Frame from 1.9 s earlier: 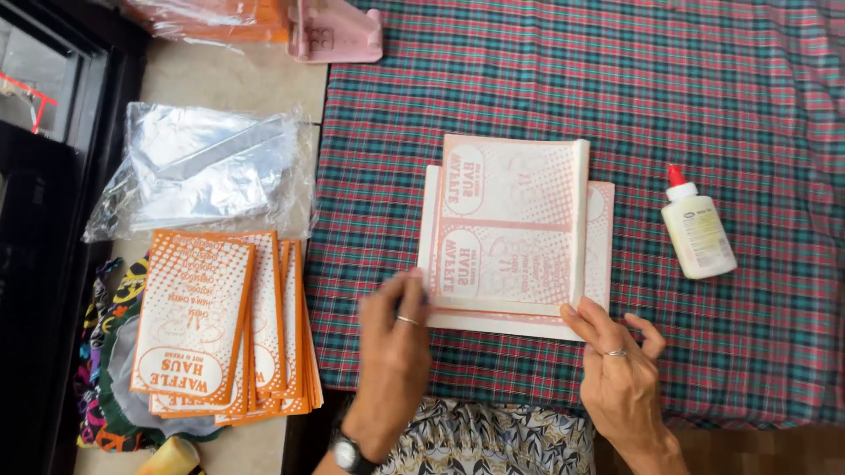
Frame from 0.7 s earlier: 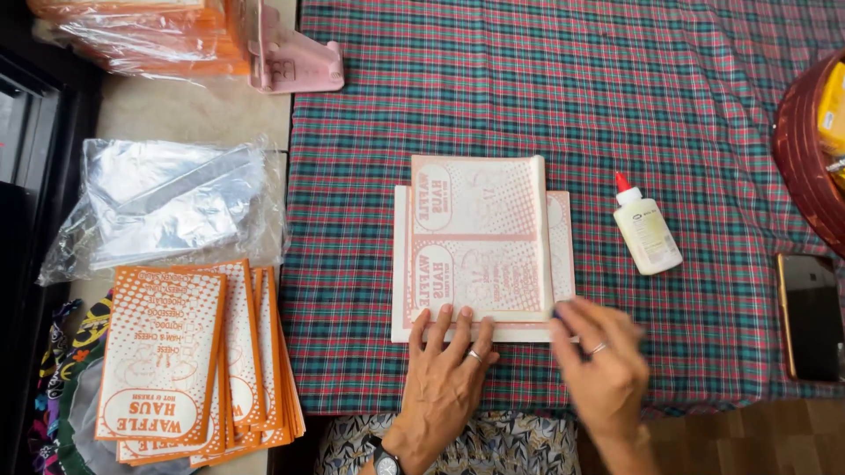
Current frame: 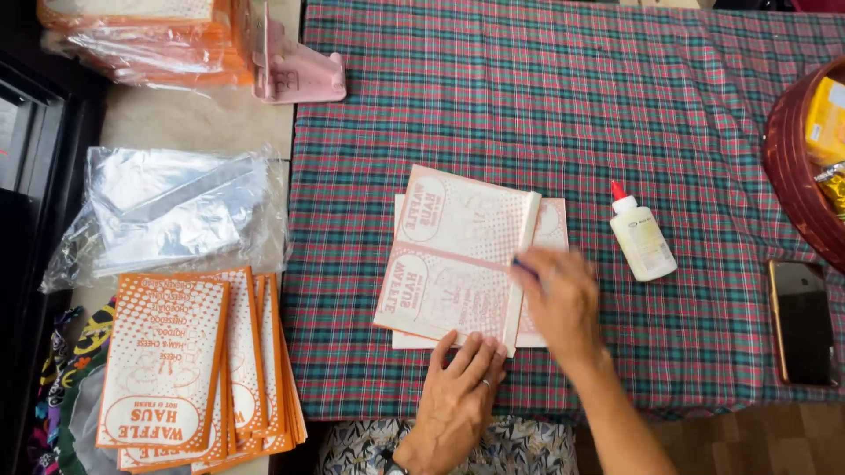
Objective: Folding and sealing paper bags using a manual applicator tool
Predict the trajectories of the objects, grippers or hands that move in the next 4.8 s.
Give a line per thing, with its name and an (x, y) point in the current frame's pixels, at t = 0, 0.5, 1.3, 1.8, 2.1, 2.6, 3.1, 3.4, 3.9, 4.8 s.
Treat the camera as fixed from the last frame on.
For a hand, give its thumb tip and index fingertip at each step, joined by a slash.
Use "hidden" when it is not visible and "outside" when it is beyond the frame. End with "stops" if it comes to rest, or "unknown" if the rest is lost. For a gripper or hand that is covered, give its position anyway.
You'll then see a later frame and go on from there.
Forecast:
orange and white Waffle Haus paper bag: (458, 259) (455, 259) (462, 303) (466, 303) (460, 317) (474, 364) (477, 376) (460, 366) (457, 370) (466, 391)
small round blue pressing tool: (523, 268) (556, 184) (548, 183) stops
left hand: (499, 376)/(506, 349) (484, 367)/(505, 346) (515, 405)/(528, 389) (520, 419)/(533, 405) (526, 428)/(533, 419) (496, 338)/(511, 311) (498, 341)/(506, 327) (485, 326)/(486, 319) (471, 317)/(467, 315) (482, 342)/(474, 337)
right hand: (511, 272)/(518, 257) (537, 188)/(548, 182) (504, 318)/(540, 286) (509, 321)/(538, 288) (545, 288)/(536, 281) (519, 346)/(514, 321) (513, 357)/(504, 334) (515, 392)/(516, 361) (525, 385)/(526, 377) (541, 398)/(540, 387)

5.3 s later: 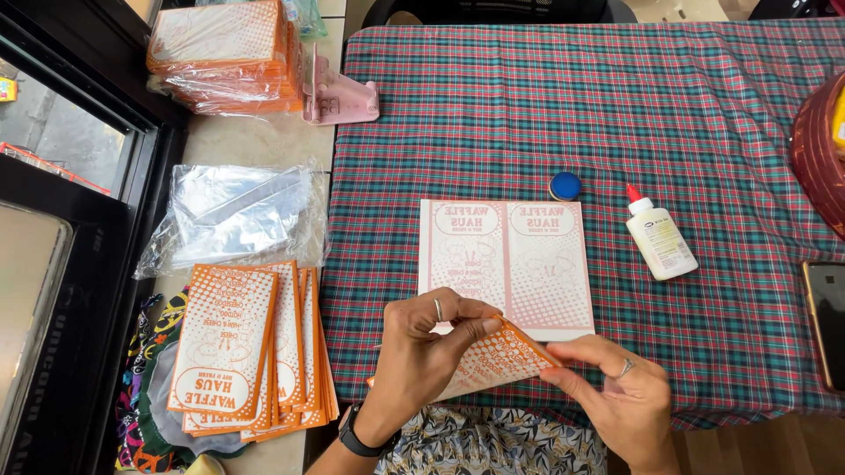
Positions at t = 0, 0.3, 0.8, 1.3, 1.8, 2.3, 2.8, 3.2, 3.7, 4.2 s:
orange and white Waffle Haus paper bag: (483, 362) (540, 303) (491, 266) stops
left hand: (496, 321)/(448, 345) (500, 293)/(516, 289) (464, 339)/(472, 323) (469, 335)/(470, 321) (470, 316)/(474, 296) (467, 318)/(473, 296) (464, 314)/(472, 295) (461, 313)/(474, 295) (457, 312)/(474, 293) (464, 317)/(473, 293)
right hand: (543, 376)/(554, 348) (575, 315)/(589, 305) (523, 332)/(515, 318) (522, 330)/(516, 319) (520, 330)/(515, 318) (521, 328)/(513, 315) (522, 327)/(512, 316) (521, 328)/(509, 316) (538, 319)/(511, 322) (524, 327)/(512, 327)

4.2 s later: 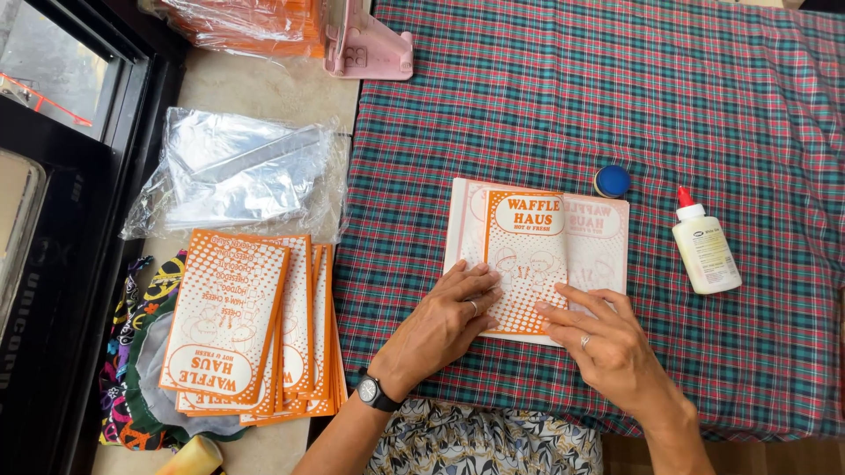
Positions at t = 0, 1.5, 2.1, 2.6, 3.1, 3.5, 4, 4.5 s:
orange and white Waffle Haus paper bag: (526, 263) (528, 261) (528, 262) (528, 262) (527, 255) (527, 259) (531, 274) (516, 352)
small round blue pressing tool: (611, 181) (571, 213) (594, 310) (634, 324) (552, 335) (563, 209) (663, 331) (721, 320)
left hand: (493, 316)/(505, 290) (497, 319)/(503, 287) (496, 321)/(501, 282) (496, 319)/(500, 281) (495, 313)/(499, 300) (498, 313)/(503, 302) (498, 331)/(502, 328) (522, 420)/(520, 416)
right hand: (556, 333)/(543, 331) (549, 215)/(565, 198) (575, 310)/(588, 293) (617, 324)/(635, 305) (532, 337)/(542, 313) (543, 210)/(556, 191) (646, 326)/(661, 312) (697, 313)/(727, 310)

